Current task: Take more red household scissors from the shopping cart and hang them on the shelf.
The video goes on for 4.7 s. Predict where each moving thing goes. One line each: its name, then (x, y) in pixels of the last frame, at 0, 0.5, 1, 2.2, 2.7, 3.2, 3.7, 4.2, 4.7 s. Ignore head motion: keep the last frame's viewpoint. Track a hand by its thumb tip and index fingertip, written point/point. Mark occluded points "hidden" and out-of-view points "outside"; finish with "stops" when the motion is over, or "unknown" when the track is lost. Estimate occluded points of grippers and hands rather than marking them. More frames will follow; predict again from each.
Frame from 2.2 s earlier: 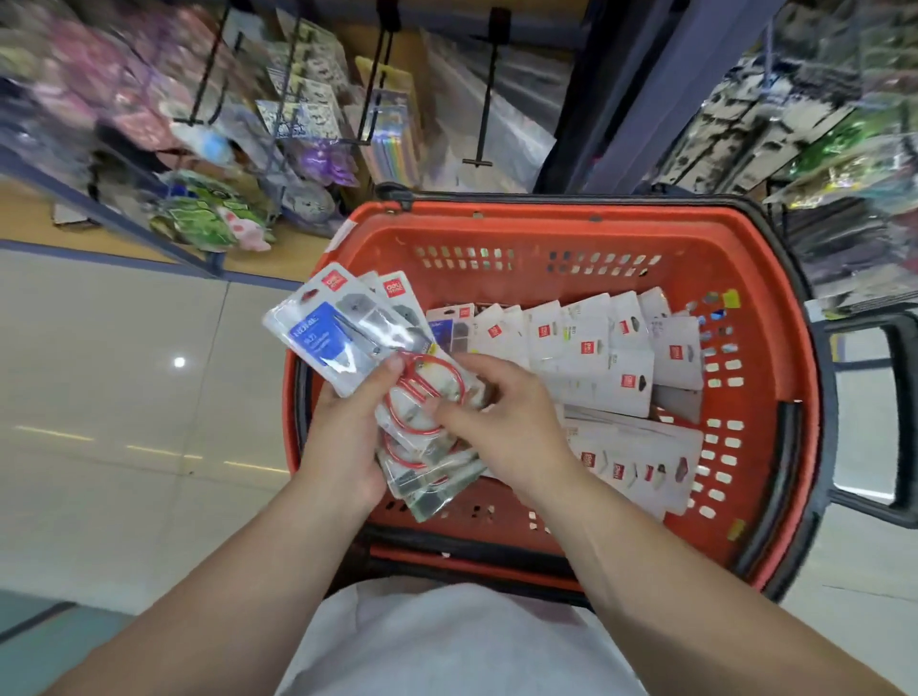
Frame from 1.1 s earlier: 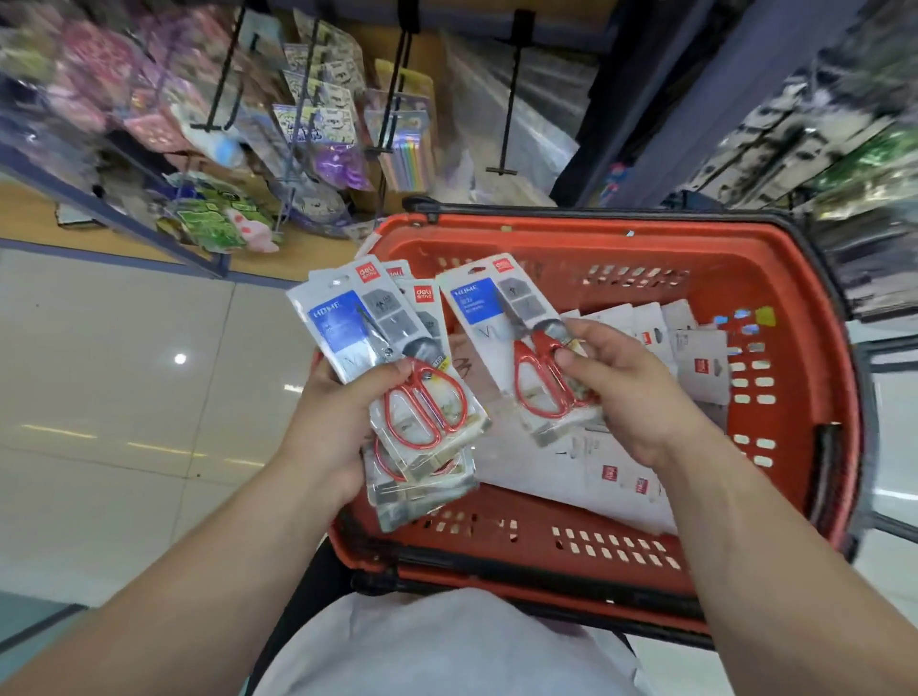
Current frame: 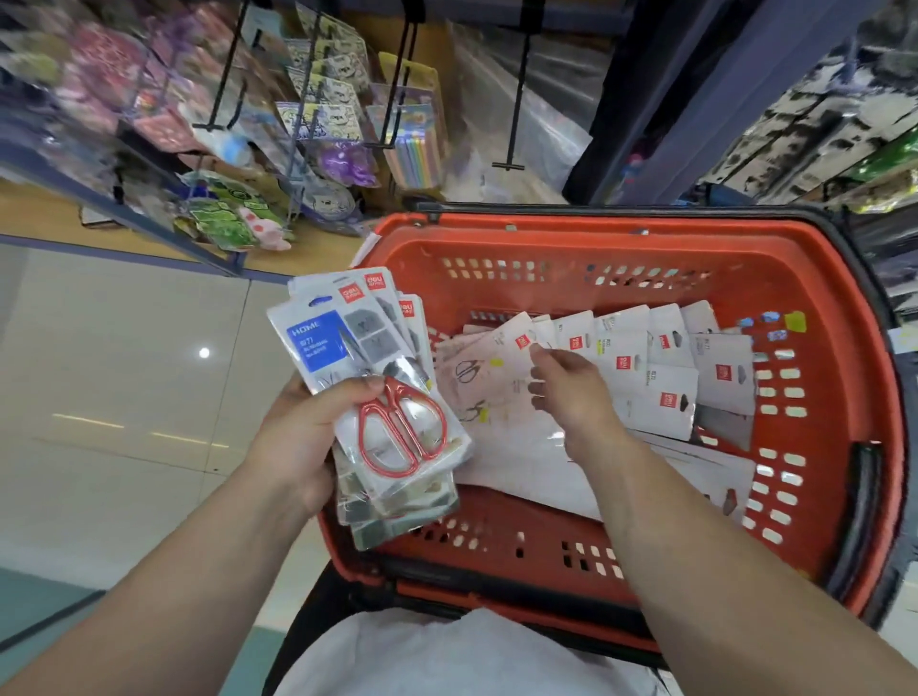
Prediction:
stack of packaged red scissors: (376, 405) (312, 376) (423, 387) outside outside hidden hidden hidden hidden
packaged red scissors: (370, 395) (303, 369) (416, 381) outside outside hidden hidden hidden hidden
packaged red scissors: (488, 366) (496, 356) (593, 314) (245, 231) outside hidden hidden hidden hidden
left hand: (383, 396)/(374, 356) (324, 370)/(316, 333) (428, 361)/(419, 326) outside outside unknown
right hand: (530, 346)/(524, 360) (509, 353)/(508, 350) (621, 292)/(618, 264) (134, 246)/(206, 257) outside unknown

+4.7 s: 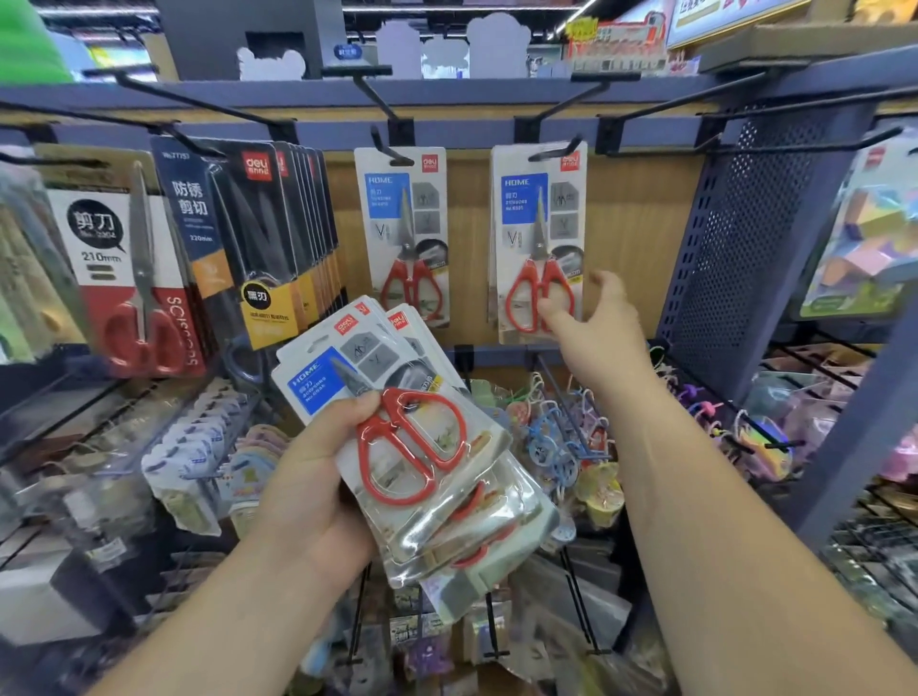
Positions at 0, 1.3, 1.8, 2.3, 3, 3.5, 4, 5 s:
stack of packaged red scissors: (409, 448) (408, 424) (409, 421) (394, 418) (398, 419) (424, 446) (408, 463) (399, 427)
packaged red scissors: (390, 423) (495, 381) (557, 282) (572, 273) (533, 238) stops
packaged red scissors: hidden (402, 396) (399, 382) (379, 382) (379, 376) (430, 370) (479, 377) (568, 263)
packaged red scissors: hidden hidden hidden hidden hidden hidden (420, 455) (409, 420)
left hand: (399, 406)/(400, 368) (457, 431)/(436, 376) (419, 406)/(403, 361) (402, 409)/(385, 353) (409, 411)/(395, 358) (446, 402)/(429, 355) (425, 452)/(403, 401) (412, 416)/(391, 368)
right hand: (546, 295)/(576, 281) (500, 418)/(524, 413) (605, 369)/(598, 363) (604, 335)/(597, 342) (566, 326)/(581, 338) (453, 431)/(476, 405) (502, 432)/(520, 417) (573, 339)/(586, 331)

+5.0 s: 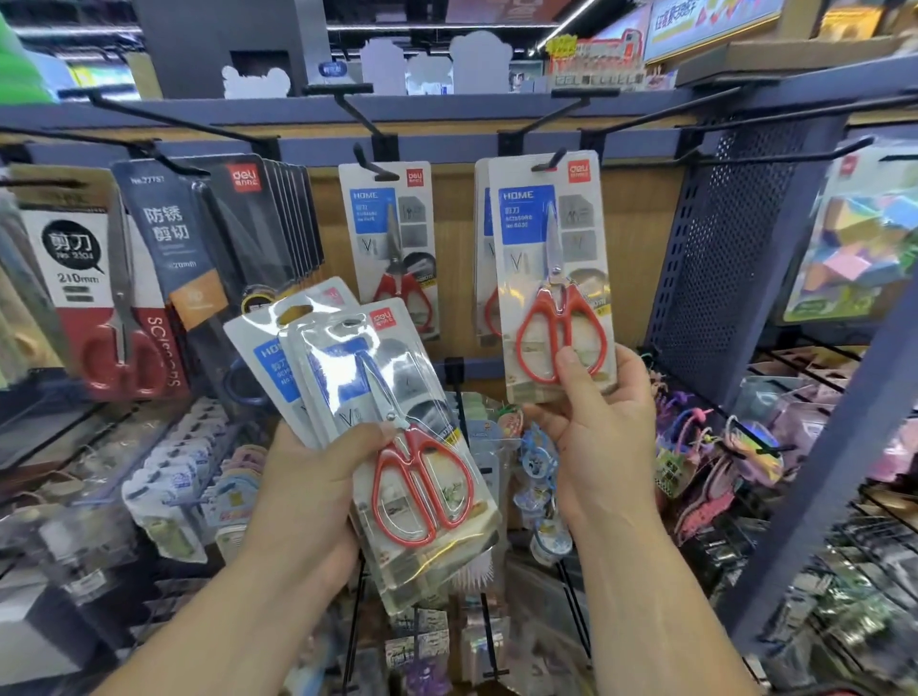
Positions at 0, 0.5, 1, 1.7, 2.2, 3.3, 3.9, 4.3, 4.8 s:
stack of packaged red scissors: (387, 445) (388, 433) (394, 429) (396, 423) (388, 422) (382, 414) (379, 410) (382, 409) (375, 411)
packaged red scissors: (552, 276) (516, 245) (516, 245) (516, 245) (516, 245) hidden hidden hidden hidden
packaged red scissors: (397, 438) (399, 428) (474, 387) (576, 324) (556, 284) (529, 257) (529, 257) hidden hidden
packaged red scissors: hidden hidden (411, 415) (416, 414) (409, 412) (431, 388) (537, 317) (550, 283) (535, 266)
left hand: (401, 433)/(378, 384) (399, 423)/(383, 371) (441, 421)/(422, 366) (404, 413)/(390, 369) (391, 408)/(378, 363) (419, 397)/(404, 352) (403, 400)/(398, 362) stops
right hand: (561, 350)/(574, 342) (519, 351)/(546, 342) (462, 440)/(501, 418) (548, 407)/(565, 395) (551, 357)/(565, 351) (443, 446)/(473, 408) (534, 396)/(550, 382) (550, 344)/(565, 341) (538, 320)/(547, 335)

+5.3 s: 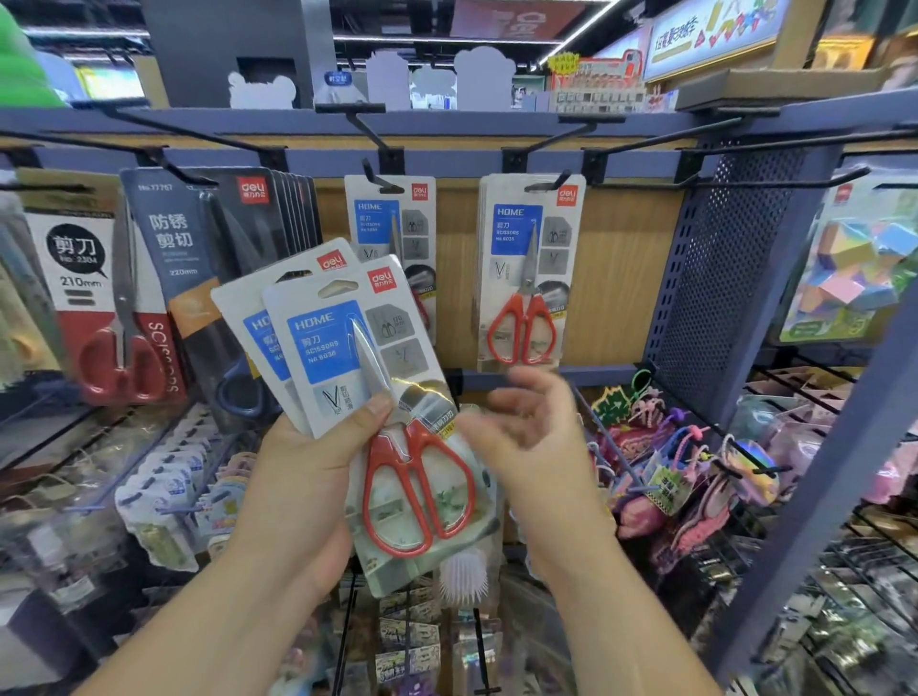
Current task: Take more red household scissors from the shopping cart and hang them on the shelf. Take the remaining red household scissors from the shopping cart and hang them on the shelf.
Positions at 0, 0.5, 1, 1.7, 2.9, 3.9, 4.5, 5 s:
stack of packaged red scissors: (366, 413) (318, 357) (228, 363) (220, 315) (376, 274) (361, 272) hidden hidden
packaged red scissors: (380, 409) (421, 401) (410, 354) (423, 305) (448, 279) hidden hidden hidden
left hand: (387, 404)/(383, 361) (363, 416)/(387, 377) (238, 394)/(269, 385) (194, 349)/(229, 363) (373, 351)/(366, 356) (416, 581)/(412, 513) outside outside
right hand: (449, 418)/(502, 368) (412, 458)/(444, 430) (416, 423)/(448, 387) (421, 365)/(436, 350) (456, 341)/(443, 352) (584, 620)/(579, 628) outside outside

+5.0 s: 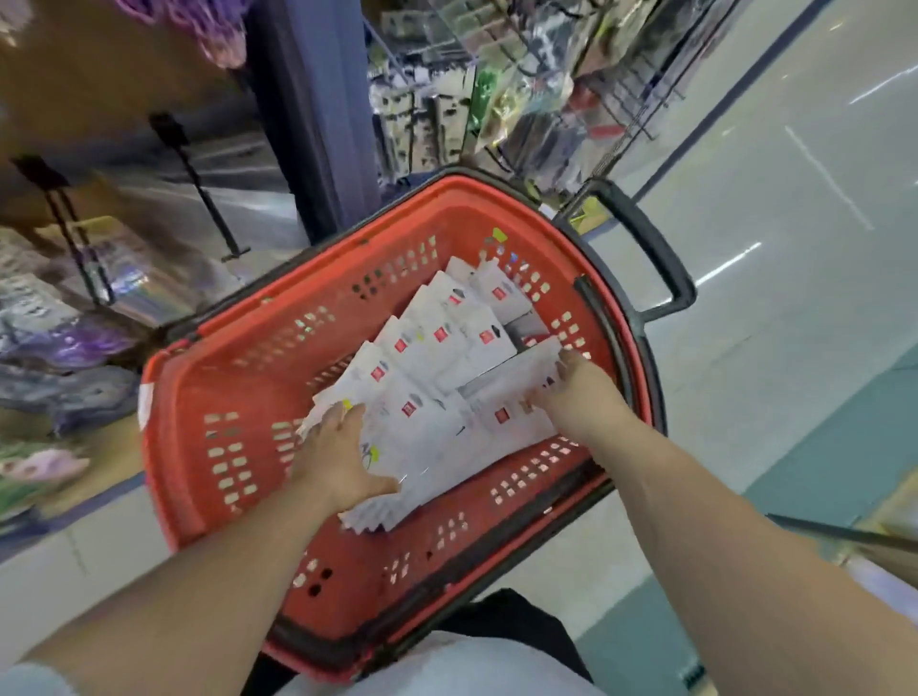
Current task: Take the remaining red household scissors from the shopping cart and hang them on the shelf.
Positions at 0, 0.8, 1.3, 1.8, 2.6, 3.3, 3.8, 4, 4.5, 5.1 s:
bundle of packaged red scissors: (459, 431) (472, 445) (465, 447) (465, 439) (415, 422) (402, 431) (390, 447) (383, 453) (375, 455) (364, 429)
packaged red scissors: hidden hidden hidden hidden (413, 359) (426, 356) (446, 389) (441, 388) (432, 388) (447, 391)
left hand: (410, 485)/(357, 400) (416, 478)/(354, 402) (433, 495)/(393, 416) (433, 502)/(409, 404) (386, 431)/(394, 403) (410, 450)/(391, 422) (386, 443)/(384, 422) (371, 447)/(374, 423) (355, 445)/(356, 419) (340, 450)/(333, 412)
right hand: (525, 390)/(548, 362) (542, 377)/(550, 346) (501, 417)/(523, 367) (493, 393)/(489, 381) (398, 382)/(427, 360) (405, 366)/(440, 369) (428, 389)/(457, 380) (422, 385)/(452, 382) (406, 387)/(422, 405) (422, 387)/(433, 386)

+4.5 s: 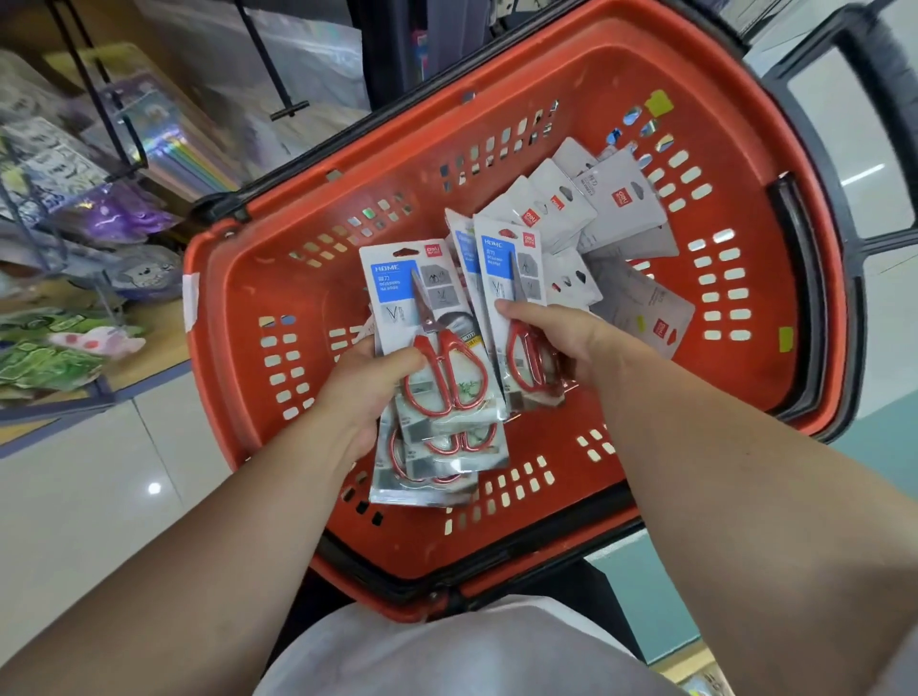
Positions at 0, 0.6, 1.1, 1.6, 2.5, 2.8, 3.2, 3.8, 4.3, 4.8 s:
bundle of packaged red scissors: (430, 373) (428, 362) (435, 390) (346, 465) outside outside hidden hidden hidden hidden
packaged red scissors: (519, 311) (554, 322) (600, 360) (493, 412) outside outside hidden hidden hidden hidden
left hand: (426, 369)/(428, 339) (417, 379)/(409, 331) (448, 383)/(432, 329) (293, 356)/(378, 324) outside unknown
right hand: (490, 308)/(503, 330) (528, 315)/(531, 311) (597, 338)/(576, 321) (468, 383)/(460, 323) outside unknown

